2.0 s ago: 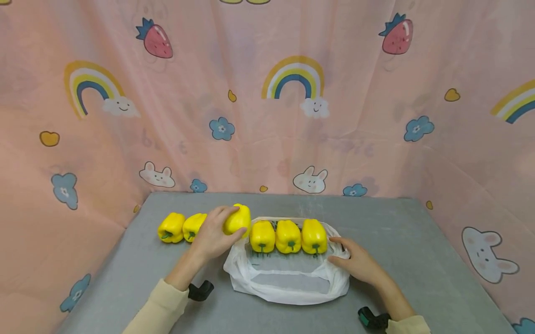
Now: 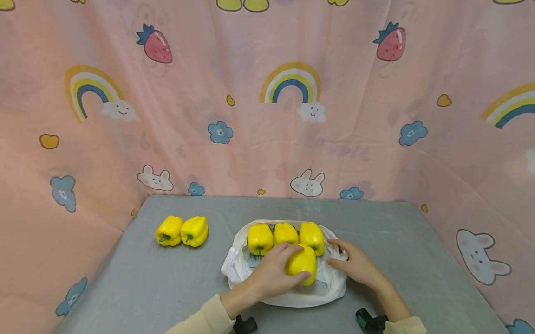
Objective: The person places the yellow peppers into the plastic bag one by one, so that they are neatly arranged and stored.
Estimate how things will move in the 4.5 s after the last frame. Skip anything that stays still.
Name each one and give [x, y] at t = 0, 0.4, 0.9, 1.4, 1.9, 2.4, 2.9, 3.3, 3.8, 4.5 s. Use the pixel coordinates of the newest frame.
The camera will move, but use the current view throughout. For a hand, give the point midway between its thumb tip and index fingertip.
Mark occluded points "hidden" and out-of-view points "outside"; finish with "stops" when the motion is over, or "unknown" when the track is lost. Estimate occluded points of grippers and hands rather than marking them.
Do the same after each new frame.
yellow bell pepper: [302, 264] [307, 271] [312, 272] stops
left hand: [314, 259] [319, 263] [323, 263] [324, 266] [313, 263] [287, 258] [263, 244] [245, 234] [221, 222] [202, 215]

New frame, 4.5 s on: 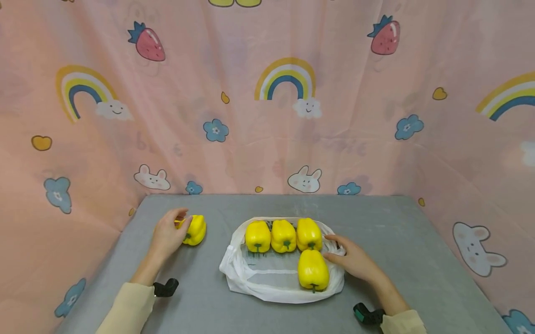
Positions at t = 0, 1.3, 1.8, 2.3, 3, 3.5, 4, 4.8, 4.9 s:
yellow bell pepper: [194, 230] [202, 230] [204, 230] [212, 230] [226, 231] [236, 234] [252, 244] [272, 263] [274, 265]
left hand: [199, 214] [214, 223] [216, 222] [223, 223] [237, 223] [248, 227] [264, 236] [284, 253] [286, 255]

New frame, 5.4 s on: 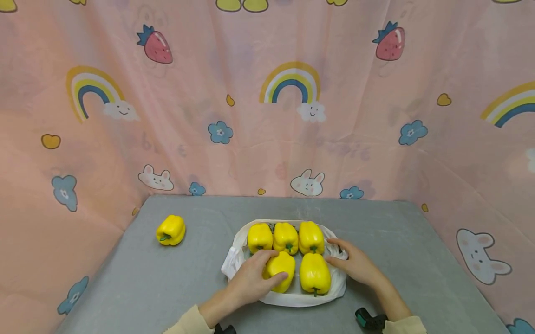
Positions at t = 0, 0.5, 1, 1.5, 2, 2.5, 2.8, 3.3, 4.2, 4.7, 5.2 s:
left hand: [291, 261] [292, 260] [294, 263] [286, 259] [270, 248] [249, 236] [238, 230] [215, 220] [179, 213] [178, 219] [186, 221]

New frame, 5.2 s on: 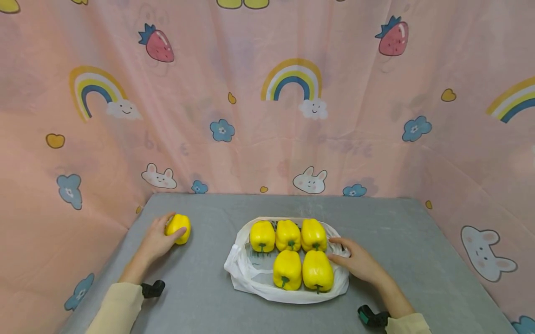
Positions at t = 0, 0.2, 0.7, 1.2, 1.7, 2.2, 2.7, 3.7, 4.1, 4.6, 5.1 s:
yellow bell pepper: [178, 229] [180, 229] [185, 231] [196, 230] [205, 229] [216, 228] [229, 234] [255, 256] [257, 263] [260, 266] hidden
left hand: [189, 219] [191, 220] [196, 221] [207, 221] [217, 220] [226, 220] [241, 226] [267, 244] [269, 251] [272, 254] unknown

